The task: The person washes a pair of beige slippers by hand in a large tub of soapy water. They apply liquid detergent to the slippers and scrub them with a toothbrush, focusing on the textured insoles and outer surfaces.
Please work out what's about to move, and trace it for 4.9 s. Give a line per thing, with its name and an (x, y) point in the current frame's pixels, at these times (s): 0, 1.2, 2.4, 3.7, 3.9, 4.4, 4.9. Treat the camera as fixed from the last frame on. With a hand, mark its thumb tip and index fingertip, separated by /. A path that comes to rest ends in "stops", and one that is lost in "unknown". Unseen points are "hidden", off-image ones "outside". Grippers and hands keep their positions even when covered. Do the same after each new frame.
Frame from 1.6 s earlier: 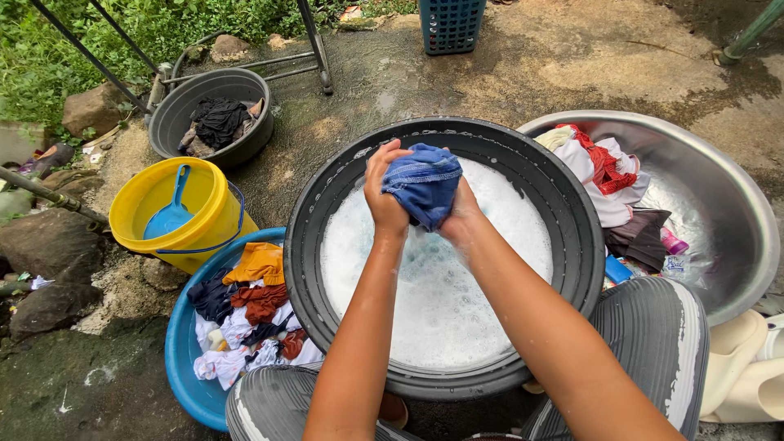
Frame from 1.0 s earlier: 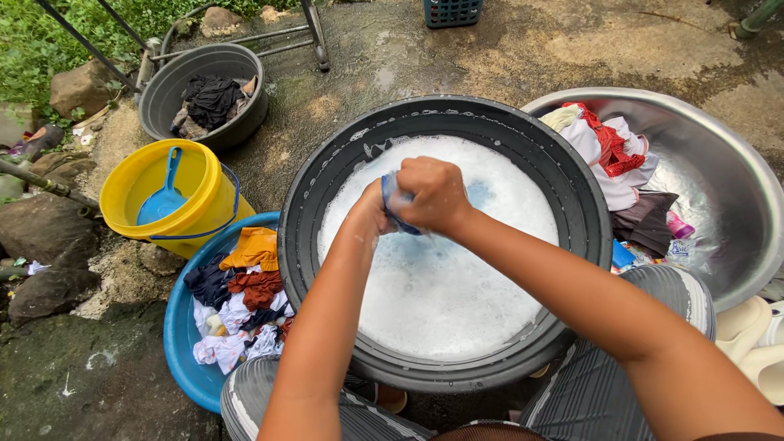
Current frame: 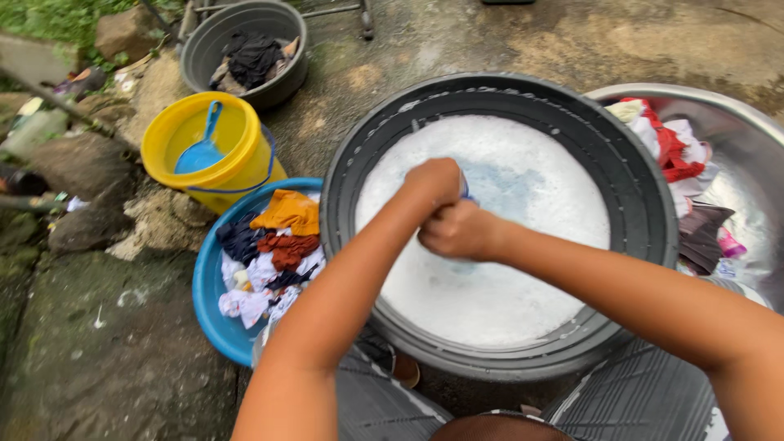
blue garment: (466, 196) (250, 256) stops
small beige slipper: hidden hidden hidden (700, 347) outside (493, 135) (445, 161)
small beige slipper: hidden hidden (671, 336) (679, 343) (766, 306) (582, 164) (505, 173)
left hand: (446, 185)/(444, 183) (233, 213)/(229, 209) (488, 158)/(478, 133) (734, 290)/(724, 269) (764, 251)/(744, 231) (476, 112)/(473, 111) (433, 213)/(411, 169)
right hand: (434, 234)/(438, 234) (290, 220)/(265, 205) (688, 244)/(693, 228) (687, 340)/(690, 366) outside (563, 145)/(568, 134) (460, 229)/(454, 206)

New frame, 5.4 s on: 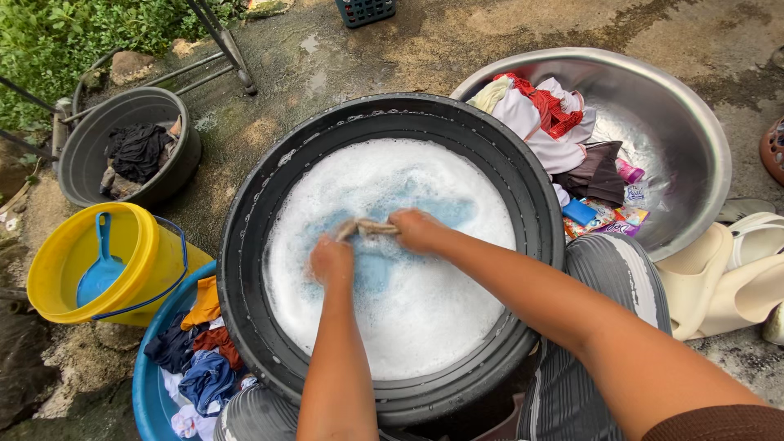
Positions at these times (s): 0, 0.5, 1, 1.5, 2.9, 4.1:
small beige slipper: (347, 230) (357, 209) (368, 217) (384, 230) stops
small beige slipper: (380, 227) (395, 194) (423, 215) stops
dark brown garment: (595, 174) (595, 174) (595, 174) (595, 174) (596, 157) (598, 140)
left hand: (348, 243)/(332, 243) (356, 201)/(360, 206) (421, 181)/(414, 156) (577, 176)/(576, 157) (554, 188)/(543, 177) (572, 185)/(557, 179)
right hand: (399, 230)/(398, 228) (396, 179)/(397, 190) (434, 197)/(426, 181) (569, 180)/(565, 179) (544, 232)/(544, 227) (596, 220)/(613, 221)

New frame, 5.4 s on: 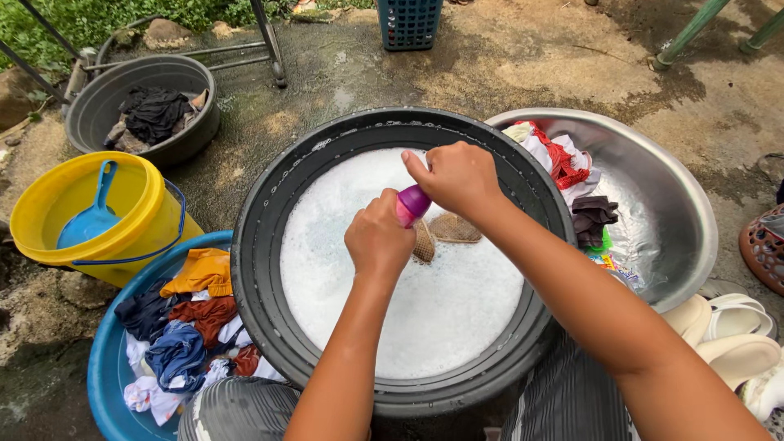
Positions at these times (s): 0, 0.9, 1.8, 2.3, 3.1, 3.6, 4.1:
small beige slipper: (421, 241) (421, 241) (421, 241) (410, 204) (369, 193) (374, 194) (372, 188)
purple detergent bottle: (412, 205) (394, 189) (387, 201) (446, 136) (459, 139) (445, 148) (415, 155)
red bottle cap: hidden (413, 153) (475, 105) hidden hidden hidden hidden
left hand: (404, 220)/(397, 206) (409, 219)/(392, 198) (373, 194)/(404, 202) (401, 188)/(385, 184) (361, 159)/(376, 179) (346, 178)/(371, 174) (356, 171)/(372, 169)
right hand: (406, 156)/(436, 181) (408, 171)/(395, 155) (459, 126)/(462, 122) (428, 162)/(437, 145) (439, 159)/(448, 142) (431, 173)/(441, 146) (431, 175)/(417, 136)

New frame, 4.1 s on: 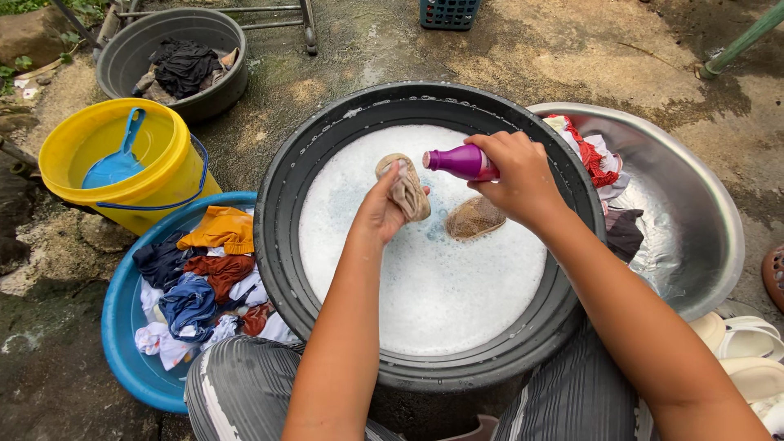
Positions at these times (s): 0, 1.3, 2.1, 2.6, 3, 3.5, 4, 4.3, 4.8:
small beige slipper: (404, 187) (388, 189) (403, 194) (405, 200) (392, 195) (388, 193) stops
purple detergent bottle: (464, 162) (435, 135) (430, 124) (539, 163) (520, 179) (524, 134) (468, 136) (456, 129) (443, 119)
left hand: (394, 168)/(408, 170) (345, 160)/(406, 154) (361, 164)/(439, 169) (393, 176)/(427, 166) (377, 174)/(409, 160) (365, 177)/(395, 159) (359, 179)/(388, 159) stops
right hand: (470, 186)/(469, 145) (456, 143)/(445, 108) (447, 148)/(443, 103) (553, 176)/(544, 147) (536, 189)/(524, 161) (500, 155)/(510, 133) (452, 159)/(469, 140) (449, 156)/(473, 138) (436, 148)/(452, 132)

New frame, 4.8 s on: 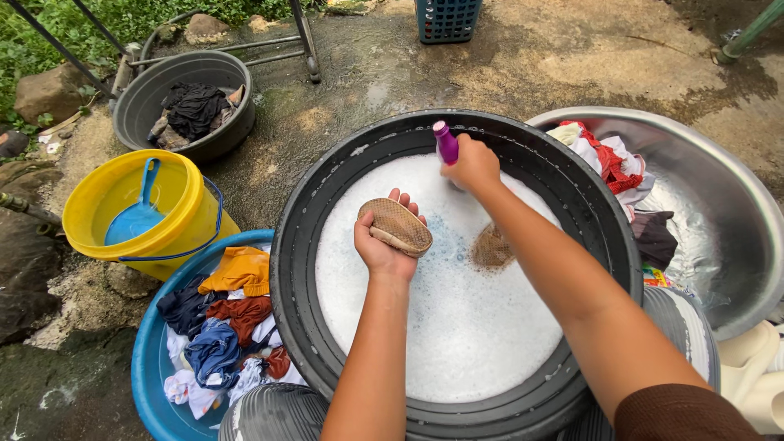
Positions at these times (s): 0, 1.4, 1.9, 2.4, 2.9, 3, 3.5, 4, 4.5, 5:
small beige slipper: (396, 227) (707, 418) (780, 352) (433, 251) (407, 239) (405, 232) (393, 227) (426, 232) (459, 247) (467, 252)
purple detergent bottle: (447, 145) outside outside hidden hidden hidden hidden hidden hidden hidden
green and white toothbrush: hidden hidden hidden hidden hidden hidden (451, 202) (477, 186) (473, 228) (502, 203)
left hand: (369, 214)/(396, 189) (721, 403)/(717, 407) outside (422, 235)/(448, 233) (411, 231)/(422, 225) (416, 230)/(424, 216) (387, 217)/(401, 206) (436, 234)/(435, 212) (468, 250)/(466, 239) (478, 253)/(473, 250)
right hand: (443, 170)/(458, 153) outside/(680, 437) outside (518, 267)/(525, 244) (464, 256)/(458, 249) (452, 263)/(444, 252) (474, 215)/(477, 230) (495, 202)/(485, 197) (485, 221)/(496, 215) (506, 202)/(519, 199)

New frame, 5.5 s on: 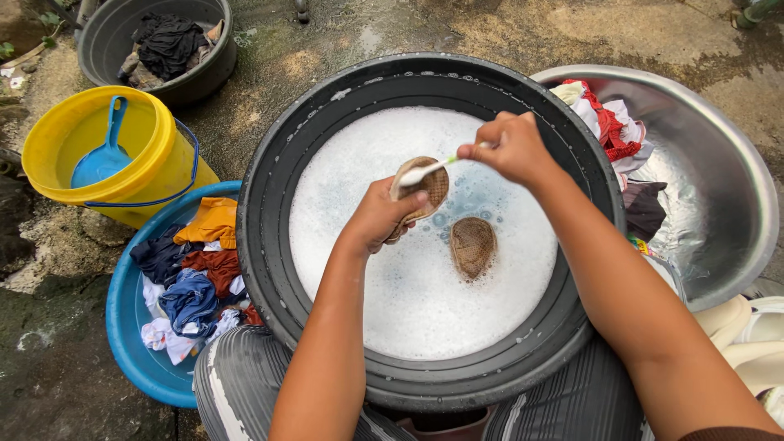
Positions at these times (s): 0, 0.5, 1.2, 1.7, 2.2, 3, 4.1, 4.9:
small beige slipper: (420, 191) (411, 178) (419, 194) (420, 191) (407, 193) (390, 194) (400, 187) (406, 190)
green and white toothbrush: (451, 160) (435, 156) (449, 157) (456, 143) (442, 154) (425, 148) (410, 157) (422, 162)
left hand: (428, 198)/(428, 190) (412, 184)/(418, 160) (426, 174)/(427, 171) (420, 181)/(424, 158) (408, 184)/(411, 165) (389, 180)/(386, 164) (390, 164)/(395, 145) (396, 167)/(405, 156)
right hand: (461, 156)/(483, 153) (453, 157)/(472, 171) (445, 161)/(483, 162) (444, 149)/(489, 163) (435, 156)/(478, 173) (435, 154)/(432, 157) (411, 162)/(419, 178) (419, 164)/(430, 181)

